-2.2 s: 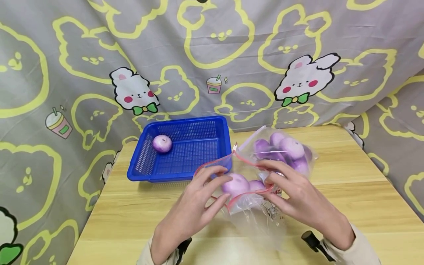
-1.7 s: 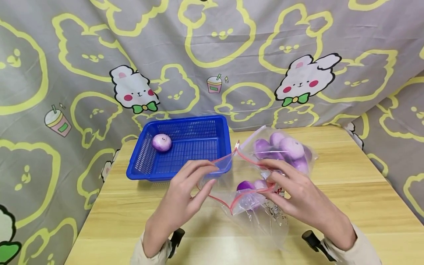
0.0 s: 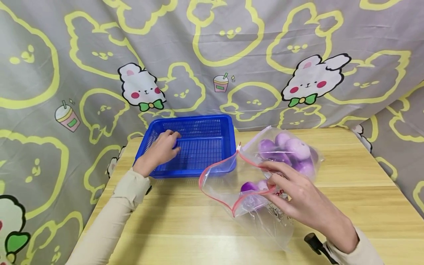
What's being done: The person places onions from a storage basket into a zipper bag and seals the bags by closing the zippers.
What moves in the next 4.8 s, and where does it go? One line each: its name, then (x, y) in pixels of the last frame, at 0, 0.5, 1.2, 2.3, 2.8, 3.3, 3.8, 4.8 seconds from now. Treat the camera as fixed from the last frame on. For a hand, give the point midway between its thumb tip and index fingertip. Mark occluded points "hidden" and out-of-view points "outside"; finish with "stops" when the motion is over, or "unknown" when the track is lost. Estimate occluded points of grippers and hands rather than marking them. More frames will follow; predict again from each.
pale purple onion: hidden hidden (169, 144) (172, 144) (176, 144) (184, 143) (192, 146) (225, 160)
left hand: (180, 143) (177, 135) (168, 143) (173, 142) (178, 142) (186, 142) (195, 147) (228, 167)

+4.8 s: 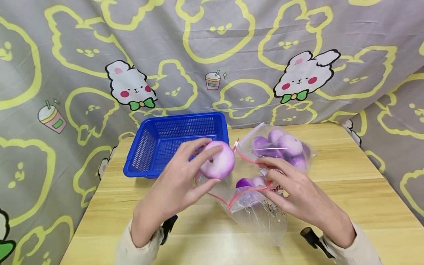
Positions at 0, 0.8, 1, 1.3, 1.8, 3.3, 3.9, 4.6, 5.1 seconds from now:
clear bag with red zipper: (248, 200) (250, 206) (244, 208) (238, 217) (266, 206) (249, 178) (250, 188) (253, 185) (261, 178)
dark purple onion: (245, 189) (245, 189) (245, 189) (252, 224) (271, 221) (266, 199) (257, 195) (259, 200) (273, 200)
pale purple onion: (217, 160) (227, 186) (226, 194) (224, 218) (255, 223) (244, 202) (233, 209) (240, 211) (249, 205)
left hand: (221, 166) (235, 183) (216, 168) (222, 169) (225, 172) (196, 151) (248, 166) (248, 161) (211, 169)
right hand: (264, 190) (262, 198) (267, 200) (272, 202) (296, 200) (289, 166) (271, 181) (280, 173) (307, 153)

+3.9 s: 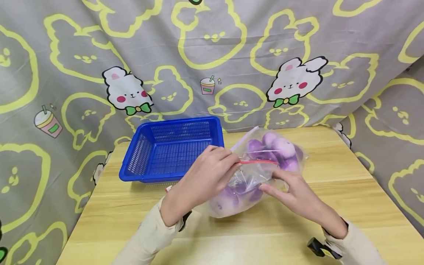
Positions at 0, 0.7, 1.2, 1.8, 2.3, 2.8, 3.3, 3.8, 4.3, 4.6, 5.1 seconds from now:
clear bag with red zipper: (244, 188) (246, 184) (254, 177) (239, 180) (242, 183) (246, 185) stops
dark purple onion: (249, 193) (250, 197) (265, 197) (256, 204) stops
pale purple onion: (224, 202) (224, 200) (239, 195) stops
left hand: (241, 166) (241, 161) (206, 170) (195, 168) (199, 171) (202, 174) (208, 177) (206, 176) (202, 175) stops
right hand: (263, 181) (271, 172) (297, 153) unknown

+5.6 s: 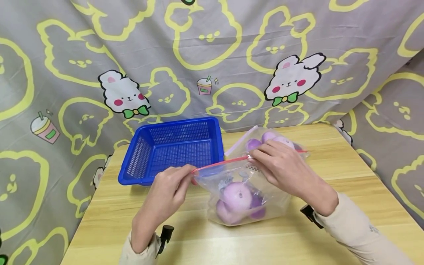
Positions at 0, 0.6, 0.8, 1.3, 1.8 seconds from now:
left hand: (196, 176) (194, 175) (193, 175) (192, 174) (189, 172)
right hand: (251, 161) (267, 156) (270, 155) (283, 152) (295, 152)

